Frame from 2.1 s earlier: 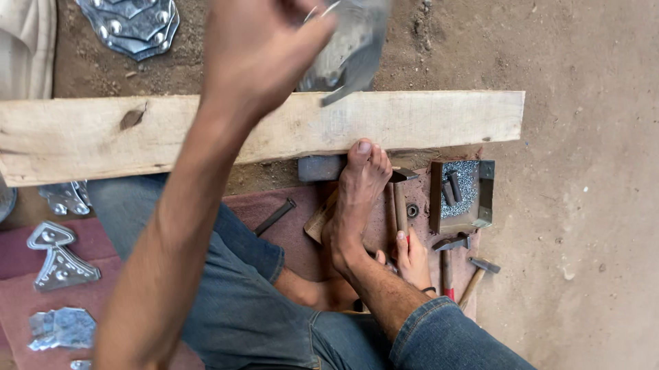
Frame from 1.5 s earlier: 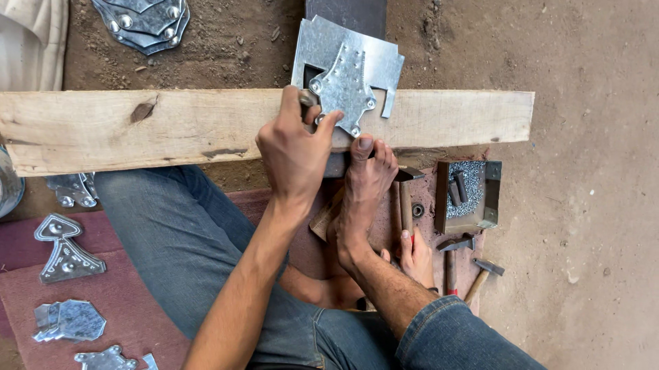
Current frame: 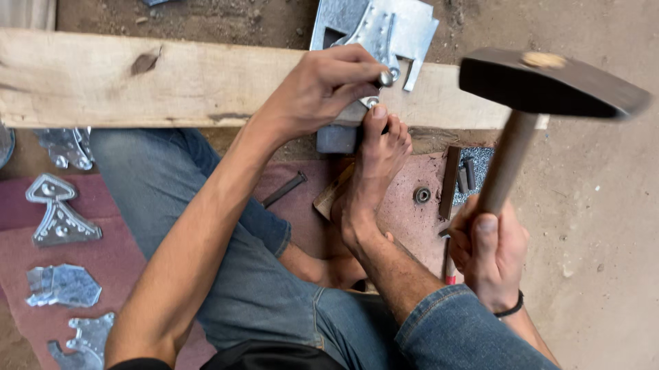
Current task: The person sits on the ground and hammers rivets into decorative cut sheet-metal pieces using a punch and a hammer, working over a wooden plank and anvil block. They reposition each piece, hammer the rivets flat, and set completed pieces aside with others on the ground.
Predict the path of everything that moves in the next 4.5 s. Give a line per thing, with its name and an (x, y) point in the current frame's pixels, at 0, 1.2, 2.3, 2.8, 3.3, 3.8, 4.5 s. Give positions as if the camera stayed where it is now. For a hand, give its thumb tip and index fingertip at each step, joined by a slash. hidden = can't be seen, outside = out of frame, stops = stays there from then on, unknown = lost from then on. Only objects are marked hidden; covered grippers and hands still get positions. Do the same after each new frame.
large hammer with red-ended wooden handle: (515, 139) (462, 120) (391, 145) (567, 129) (581, 154) (522, 140) (453, 123)
steel punch: (383, 79) hidden (384, 21) (393, 64) (394, 68) stops
decorative riveted sheet-metal piece: (379, 39) (375, 47) (393, 81) stops
left hand: (374, 85)/(388, 70) (345, 34)/outside (373, 15)/(384, 10) (381, 73)/(398, 53) (378, 79)/(390, 64) stops
right hand: (480, 217)/(458, 223) (446, 193)/(430, 203) (399, 195)/(402, 202) (391, 140)/(410, 125) (534, 230)/(506, 224) (518, 230)/(504, 227) (429, 196)/(452, 167)

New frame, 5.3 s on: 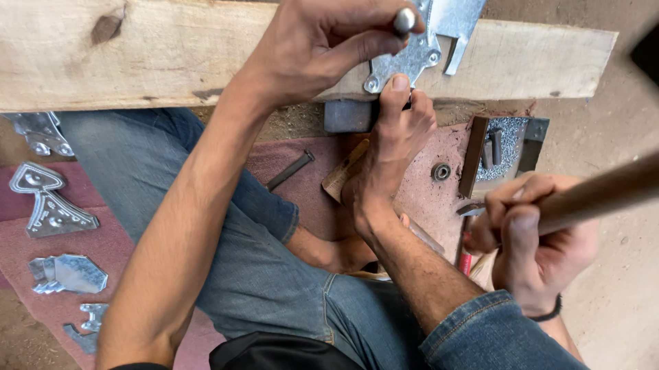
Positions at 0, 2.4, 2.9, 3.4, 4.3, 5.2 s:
large hammer with red-ended wooden handle: (613, 190) (564, 79) (567, 260) (525, 205) (554, 73) (633, 139)
steel punch: (404, 23) (418, 39) (419, 39) (423, 33) (431, 22) (421, 30)
left hand: (391, 41)/(406, 24) (390, 52)/(399, 41) (392, 54)/(409, 35) unknown
right hand: (511, 214)/(499, 200) (386, 101)/(405, 87) (399, 100)/(409, 98) (402, 100)/(403, 109) (514, 168)/(491, 176) (513, 165)/(499, 162)

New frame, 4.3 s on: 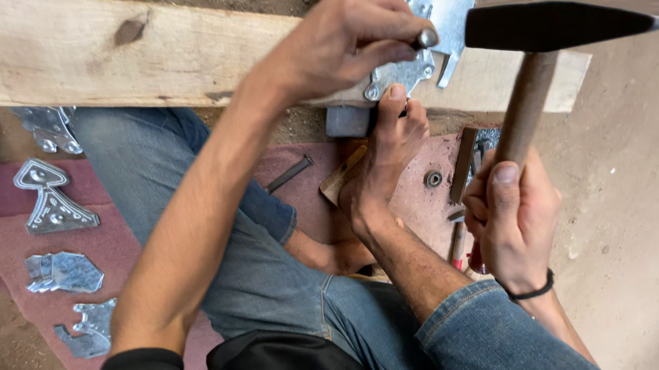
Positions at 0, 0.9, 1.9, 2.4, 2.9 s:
large hammer with red-ended wooden handle: (532, 87) (602, 146) (530, 225) (575, 153) (560, 85)
decorative riveted sheet-metal piece: (424, 49) (424, 49) (424, 49) (424, 49) (423, 34)
right hand: (500, 172)/(479, 180) (498, 169)/(486, 167) (397, 93)/(392, 100) (437, 119)/(430, 135) (523, 178)/(486, 183)

